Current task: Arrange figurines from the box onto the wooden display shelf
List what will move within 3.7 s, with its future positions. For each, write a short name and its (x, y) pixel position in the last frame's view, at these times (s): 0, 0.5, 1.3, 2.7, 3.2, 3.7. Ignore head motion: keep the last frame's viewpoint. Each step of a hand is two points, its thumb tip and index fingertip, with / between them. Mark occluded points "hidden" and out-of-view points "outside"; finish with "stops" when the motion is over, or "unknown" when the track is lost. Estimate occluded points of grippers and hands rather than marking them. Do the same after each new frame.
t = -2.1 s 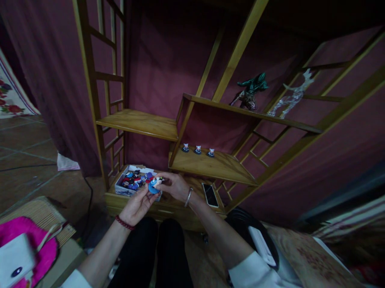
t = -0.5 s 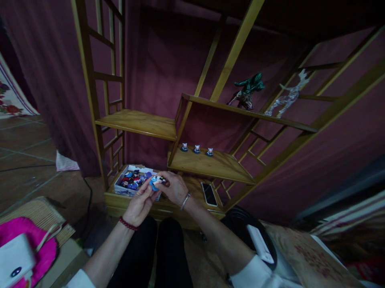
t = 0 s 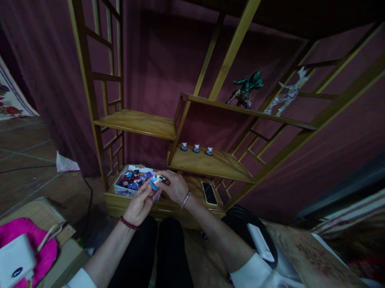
small figurine with light blue base: (156, 182) (158, 186) (166, 185) (200, 185) (213, 177) (227, 171)
left hand: (152, 185)/(153, 178) (155, 188)/(156, 184) (163, 189)/(164, 184) (198, 189)/(201, 185) (211, 180)/(215, 178) (224, 174)/(228, 173)
right hand: (157, 184)/(154, 177) (160, 187)/(156, 179) (166, 187)/(165, 180) (200, 186)/(197, 181) (211, 186)/(211, 175) (225, 177)/(224, 170)

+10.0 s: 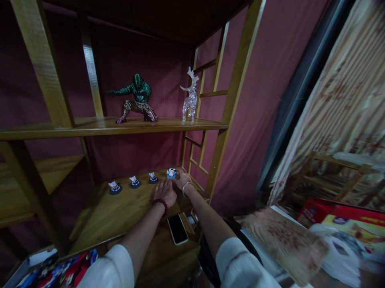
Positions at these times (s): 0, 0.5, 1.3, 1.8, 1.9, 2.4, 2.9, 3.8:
left hand: (171, 190)/(171, 180) (171, 191)/(172, 184) (171, 213)/(177, 208) (167, 231)/(171, 227) (164, 235)/(169, 230) (126, 279)/(138, 264) outside unknown
right hand: (172, 179)/(173, 172) (177, 180)/(176, 172) (175, 200)/(168, 199) (170, 216)/(163, 216) (168, 220)/(160, 219) (141, 258)/(130, 252) outside outside

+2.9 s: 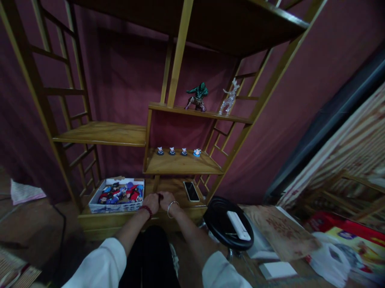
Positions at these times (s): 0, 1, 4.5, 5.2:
right hand: (160, 198)/(155, 197) (135, 198)/(130, 197) stops

